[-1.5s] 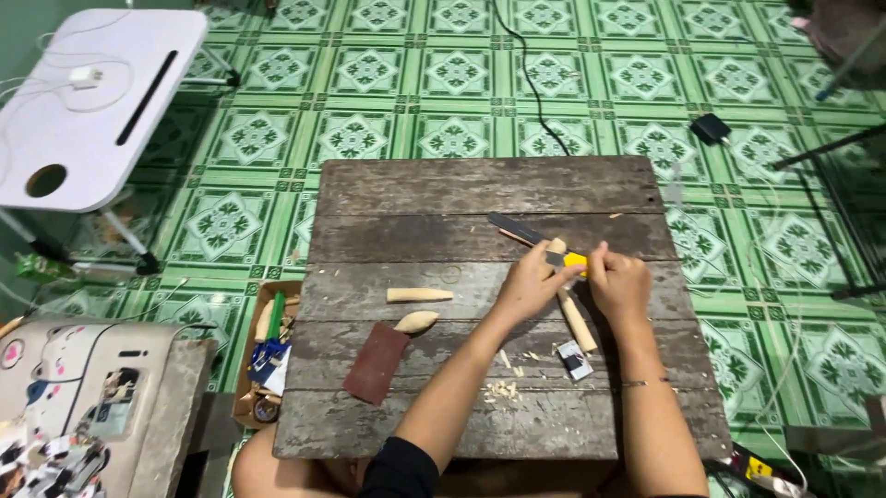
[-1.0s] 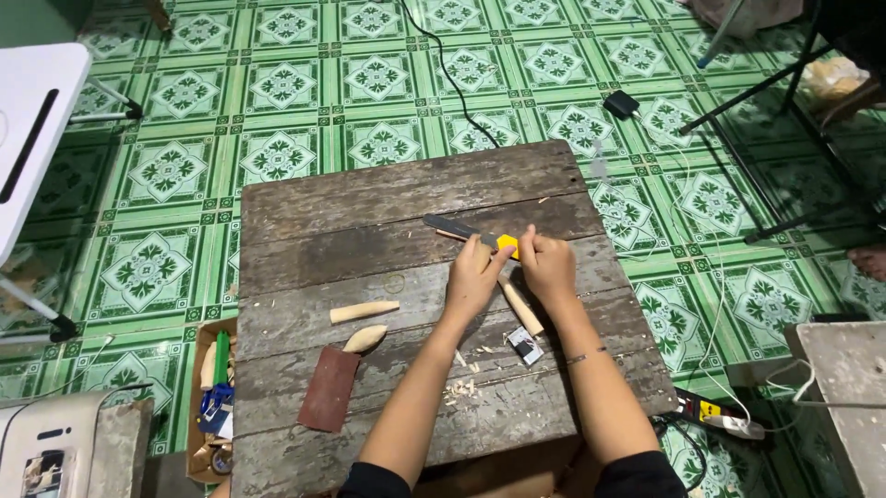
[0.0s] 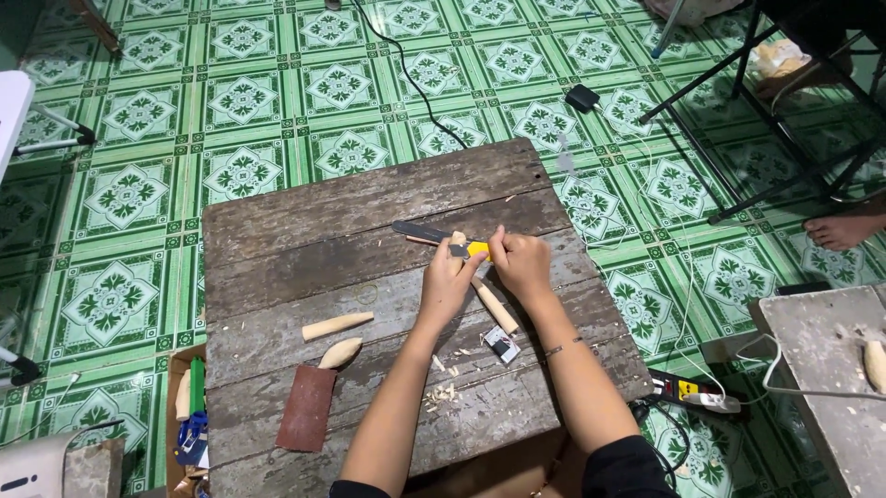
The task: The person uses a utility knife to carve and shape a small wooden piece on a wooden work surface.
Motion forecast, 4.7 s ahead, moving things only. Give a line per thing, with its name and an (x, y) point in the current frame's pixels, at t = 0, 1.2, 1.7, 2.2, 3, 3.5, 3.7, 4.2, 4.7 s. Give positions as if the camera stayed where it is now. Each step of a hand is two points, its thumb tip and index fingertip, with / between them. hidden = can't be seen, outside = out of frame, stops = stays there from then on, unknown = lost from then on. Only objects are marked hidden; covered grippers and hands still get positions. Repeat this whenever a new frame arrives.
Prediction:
left hand: (486, 253)/(466, 249) (491, 262)/(469, 246) (491, 264)/(467, 246) (487, 254)/(470, 251) (488, 264)/(462, 243) (492, 263)/(460, 230) (488, 263)/(462, 231) stops

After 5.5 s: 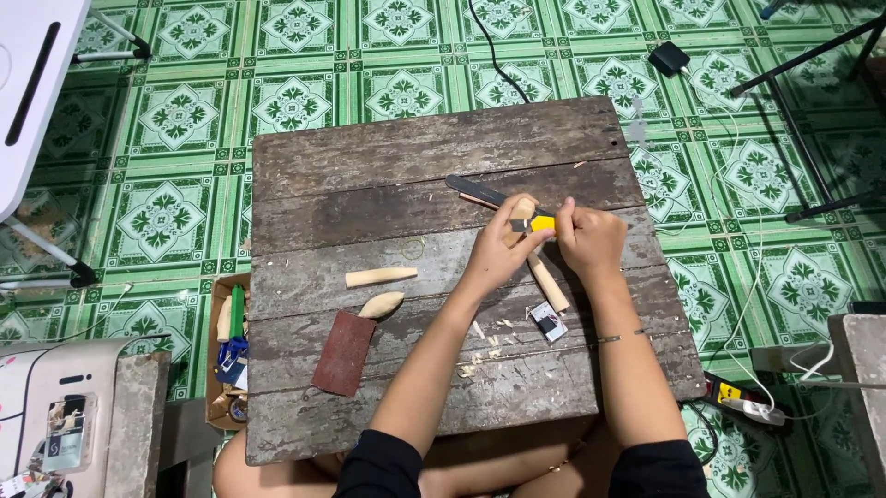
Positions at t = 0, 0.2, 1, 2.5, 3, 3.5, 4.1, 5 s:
left hand: (555, 233)/(540, 202) (551, 222)/(526, 204) (552, 237)/(538, 195) (552, 237)/(536, 198) (554, 241)/(529, 214) (548, 230)/(526, 197) (547, 228)/(534, 198) (544, 231)/(520, 187)

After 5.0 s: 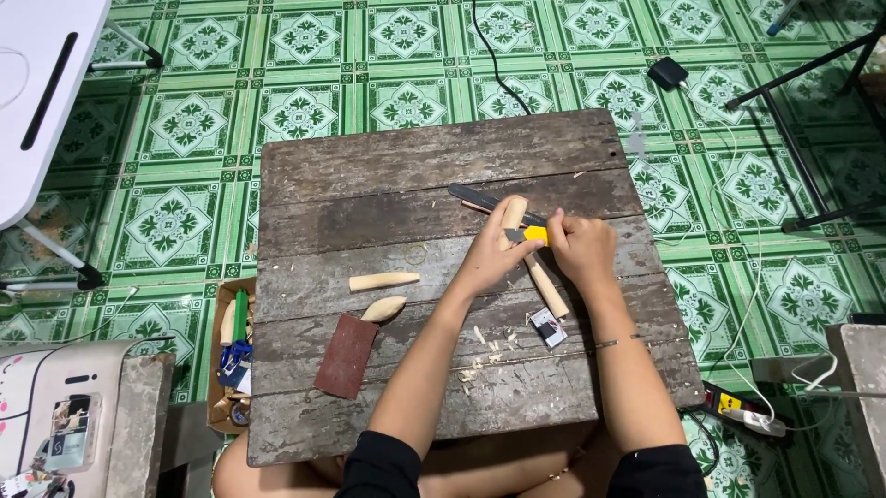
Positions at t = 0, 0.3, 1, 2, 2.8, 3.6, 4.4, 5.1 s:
yellow utility knife: (537, 235) (537, 232) (530, 237) (535, 232) (536, 230) (537, 229) (534, 234) (538, 217)
right hand: (559, 213)/(569, 250) (560, 210)/(567, 248) (545, 218)/(551, 250) (553, 214)/(563, 250) (556, 210)/(563, 246) (555, 210)/(565, 248) (551, 213)/(556, 249) (561, 207)/(557, 247)

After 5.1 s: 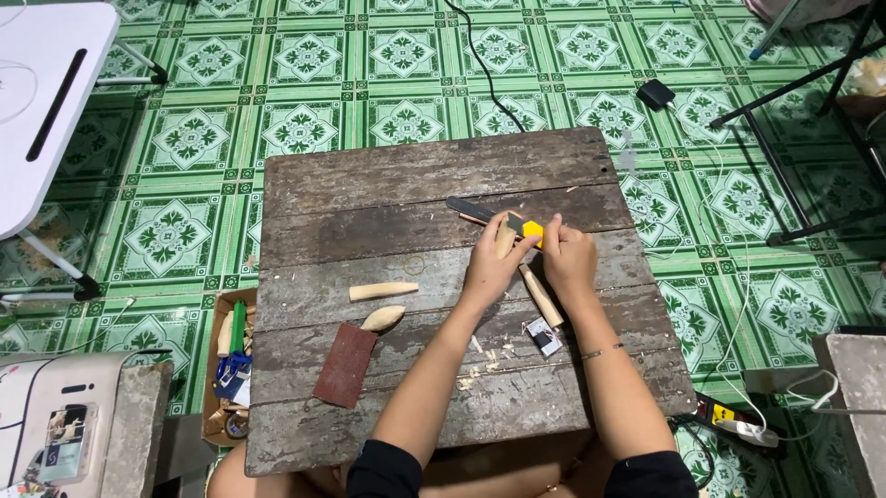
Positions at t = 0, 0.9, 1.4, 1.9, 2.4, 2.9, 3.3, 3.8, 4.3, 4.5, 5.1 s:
left hand: (539, 237)/(516, 214) (545, 240)/(521, 219) (546, 258)/(535, 216) (543, 255)/(520, 220) (541, 243)/(516, 217) (543, 255)/(522, 220) (541, 238)/(517, 221) (496, 223)/(506, 204) (536, 251)/(518, 201) (536, 250)/(523, 206) (541, 246)/(524, 208)
right hand: (555, 221)/(552, 259) (558, 219)/(559, 256) (556, 223)/(562, 263) (546, 228)/(557, 264) (555, 221)/(558, 259) (554, 225)/(555, 263) (560, 220)/(555, 252) (567, 210)/(554, 236) (539, 229)/(551, 260) (543, 226)/(551, 259) (551, 222)/(553, 256)

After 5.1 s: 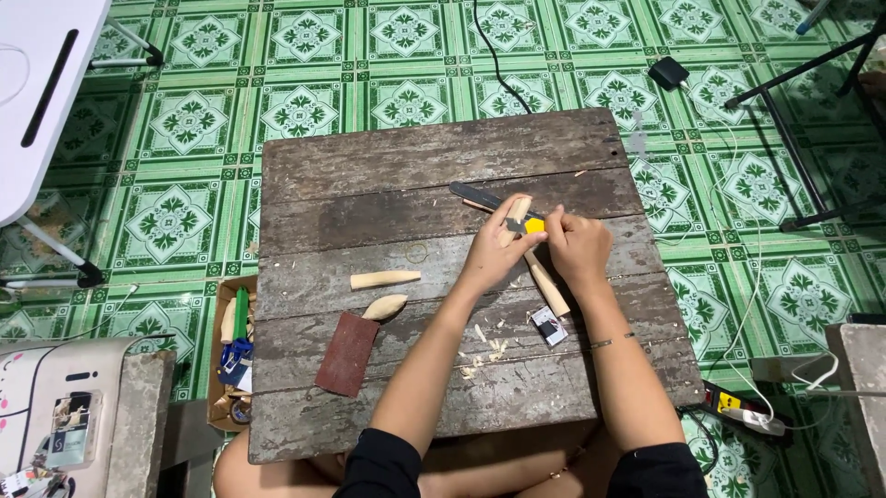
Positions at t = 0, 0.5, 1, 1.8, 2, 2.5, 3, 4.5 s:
yellow utility knife: (536, 227) (553, 211) (533, 235) (537, 228) (538, 228) (549, 215) (537, 229) (542, 224)
left hand: (548, 234)/(531, 194) (544, 222)/(523, 198) (548, 234)/(533, 190) (548, 237)/(533, 193) (550, 237)/(535, 194) (547, 227)/(525, 199) (549, 237)/(530, 204) (553, 233)/(528, 218)
right hand: (559, 208)/(560, 244) (576, 199)/(568, 241) (549, 216)/(557, 249) (559, 210)/(567, 247) (561, 208)/(567, 244) (569, 205)/(564, 239) (556, 211)/(562, 247) (565, 206)/(567, 241)

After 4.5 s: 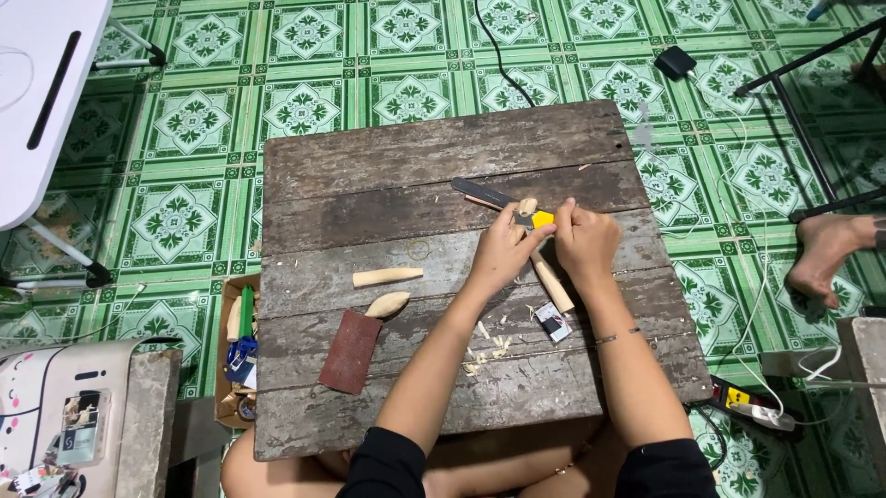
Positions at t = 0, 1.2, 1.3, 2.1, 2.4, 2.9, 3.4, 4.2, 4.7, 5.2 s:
left hand: (555, 229)/(530, 214) (553, 229)/(534, 209) (552, 229)/(535, 203) (560, 235)/(537, 204) (554, 224)/(533, 203) (554, 228)/(534, 212) (562, 232)/(540, 213) (552, 240)/(534, 217) (549, 234)/(534, 235) (558, 232)/(541, 226)

